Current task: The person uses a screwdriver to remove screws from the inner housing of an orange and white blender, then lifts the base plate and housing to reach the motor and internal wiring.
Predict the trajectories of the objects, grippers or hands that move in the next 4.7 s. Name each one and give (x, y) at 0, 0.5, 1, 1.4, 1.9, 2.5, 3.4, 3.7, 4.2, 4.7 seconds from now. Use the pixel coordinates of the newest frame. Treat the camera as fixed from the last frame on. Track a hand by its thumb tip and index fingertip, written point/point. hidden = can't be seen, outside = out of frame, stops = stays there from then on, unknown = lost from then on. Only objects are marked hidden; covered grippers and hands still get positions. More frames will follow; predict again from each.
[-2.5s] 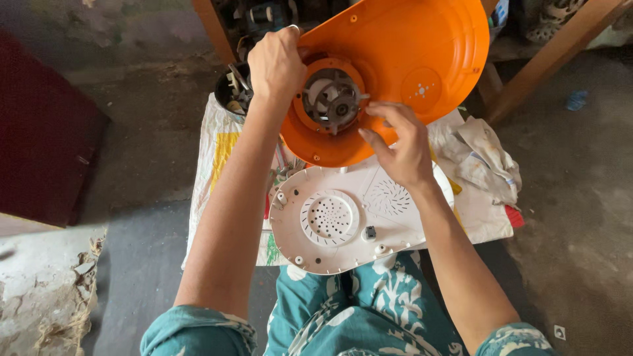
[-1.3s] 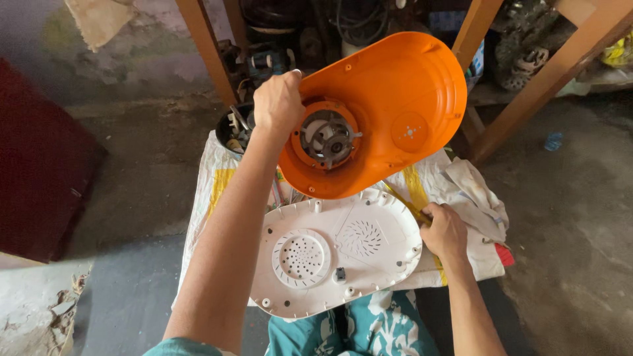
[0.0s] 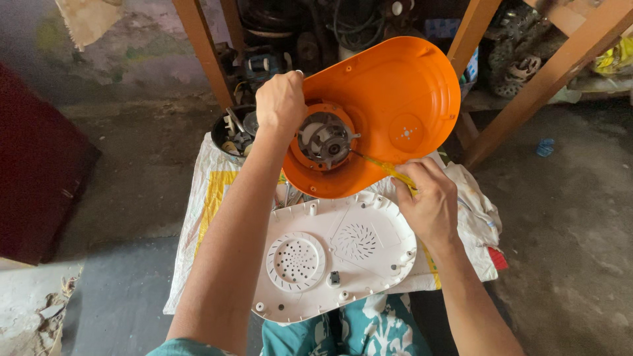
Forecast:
yellow-handled screwdriver: (389, 169) (388, 172) (386, 170) (391, 157) (387, 163) (396, 154) (387, 159) (392, 150) (395, 150) (388, 157)
right hand: (398, 181)/(401, 169) (394, 185)/(398, 174) (392, 181)/(395, 172) (390, 151)/(409, 144) (385, 160)/(403, 161) (408, 145)/(423, 152) (387, 161)/(404, 163) (396, 152)/(412, 142) (392, 152)/(406, 142) (388, 162)/(392, 154)

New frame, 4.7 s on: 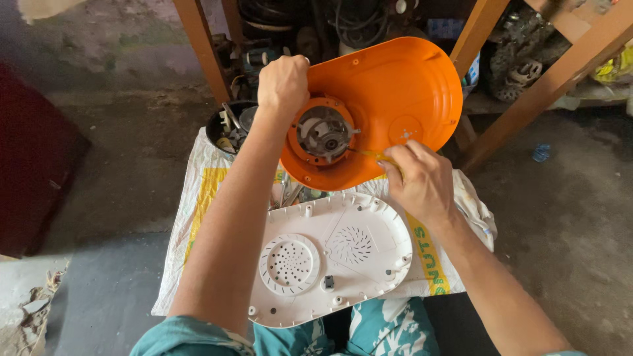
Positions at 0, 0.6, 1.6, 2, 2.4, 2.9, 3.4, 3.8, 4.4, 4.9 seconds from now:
orange blender housing with motor: (370, 113) (366, 117) (365, 117) (366, 117) (366, 114) (369, 130) (368, 153) (365, 148) (390, 155) (381, 153)
yellow-handled screwdriver: (384, 157) (383, 162) (380, 165) (381, 164) (371, 158) (368, 173) (360, 200) (364, 198) (371, 200) (368, 205)
left hand: (294, 85)/(299, 78) (287, 88)/(294, 78) (286, 92)/(291, 80) (287, 92)/(292, 81) (292, 93)/(295, 84) (299, 105)/(304, 96) (300, 131)/(301, 127) (289, 138)/(294, 128) (357, 145)/(332, 118) (370, 104)/(370, 110)
right hand: (384, 162)/(389, 155) (389, 169)/(395, 162) (389, 172)/(394, 164) (386, 170)/(395, 162) (374, 169)/(375, 165) (370, 186)/(376, 182) (360, 222)/(363, 212) (364, 220)/(368, 212) (370, 222)/(373, 205) (370, 223)/(373, 208)

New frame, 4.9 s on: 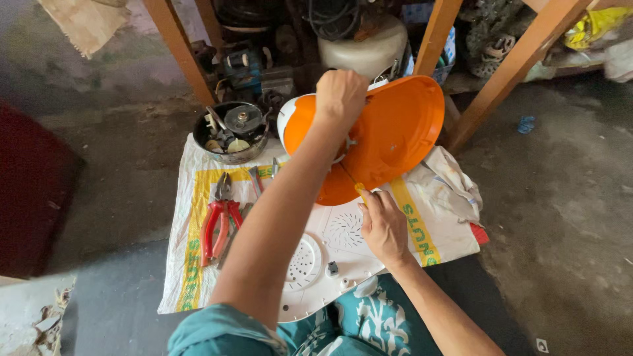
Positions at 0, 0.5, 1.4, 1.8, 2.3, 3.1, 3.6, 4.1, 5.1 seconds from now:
orange blender housing with motor: (368, 136) (346, 140) stops
yellow-handled screwdriver: (359, 187) (351, 185) (353, 179) (352, 179) (351, 181) (352, 182) (349, 185) (351, 184) (362, 174)
left hand: (353, 90)/(353, 96) (294, 121)/(303, 98) (318, 114)/(313, 105) (315, 114)/(313, 105) (315, 115)/(313, 106) (319, 114)/(314, 107) (324, 119)/(321, 110) (308, 129)/(318, 112) (308, 129)/(318, 110)
right hand: (363, 204)/(364, 189) (360, 208)/(360, 192) (360, 206)/(363, 192) (359, 206)/(362, 193) (359, 207)/(359, 194) (358, 206)/(358, 192) (355, 212)/(354, 190) (364, 215)/(354, 185) (365, 187)/(373, 177)

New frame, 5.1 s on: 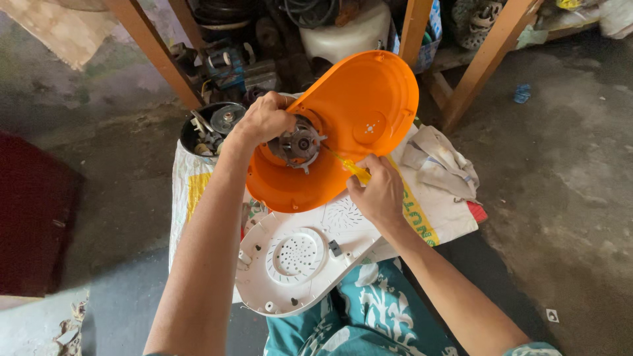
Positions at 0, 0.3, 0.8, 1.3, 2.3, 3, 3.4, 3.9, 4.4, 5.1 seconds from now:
right hand: (353, 178)/(361, 167) (354, 182)/(354, 172) (356, 187)/(353, 170) (354, 189)/(351, 175) (354, 189)/(351, 175) (352, 188)/(351, 175) (352, 189)/(350, 176) (352, 190)/(351, 176) (352, 190)/(351, 177) (359, 181)/(358, 175)

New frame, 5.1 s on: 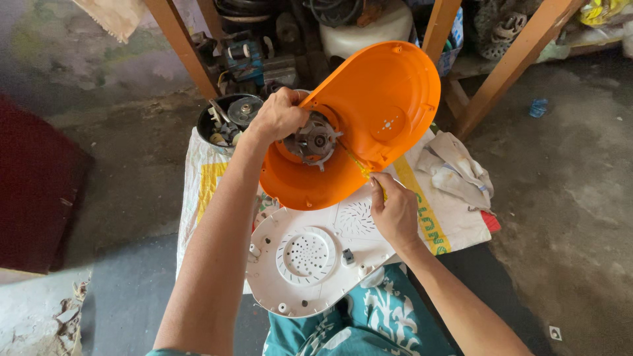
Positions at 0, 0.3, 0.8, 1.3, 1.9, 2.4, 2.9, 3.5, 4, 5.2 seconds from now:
yellow-handled screwdriver: (363, 170) (364, 170) (358, 171) (350, 171) (357, 168) (361, 163) (354, 162) (357, 163) (363, 171) (324, 198)
left hand: (302, 116)/(312, 97) (302, 114)/(313, 96) (300, 123)/(316, 101) (304, 125)/(317, 106) (307, 123)/(319, 107) (306, 122)/(320, 104) (306, 123)/(319, 106) (305, 122)/(319, 106) (308, 120)/(318, 99) (311, 96)/(312, 87)
right hand: (373, 182)/(373, 175) (374, 181)/(373, 174) (362, 183)/(365, 168) (350, 188)/(358, 176) (355, 174)/(365, 171) (375, 161)/(374, 165) (357, 172)/(359, 166) (364, 161)/(366, 166) (372, 175)/(375, 175) (332, 214)/(333, 200)

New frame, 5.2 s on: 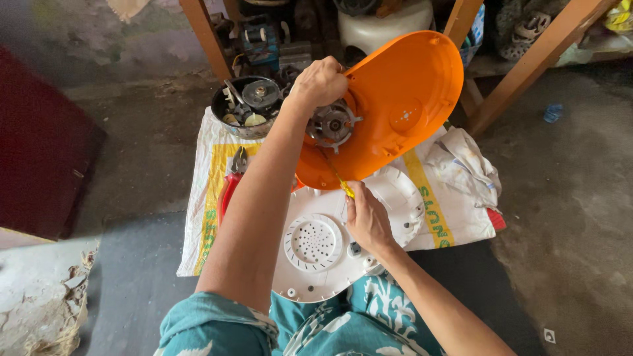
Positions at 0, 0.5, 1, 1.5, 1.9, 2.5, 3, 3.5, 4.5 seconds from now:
right hand: (348, 198)/(351, 184) (348, 196)/(351, 185) (350, 195)/(353, 183) (349, 194)/(352, 182) (349, 193)/(350, 181) (351, 192)/(352, 181) (351, 192)/(353, 180) (348, 195)/(349, 178) (345, 178)/(343, 186)

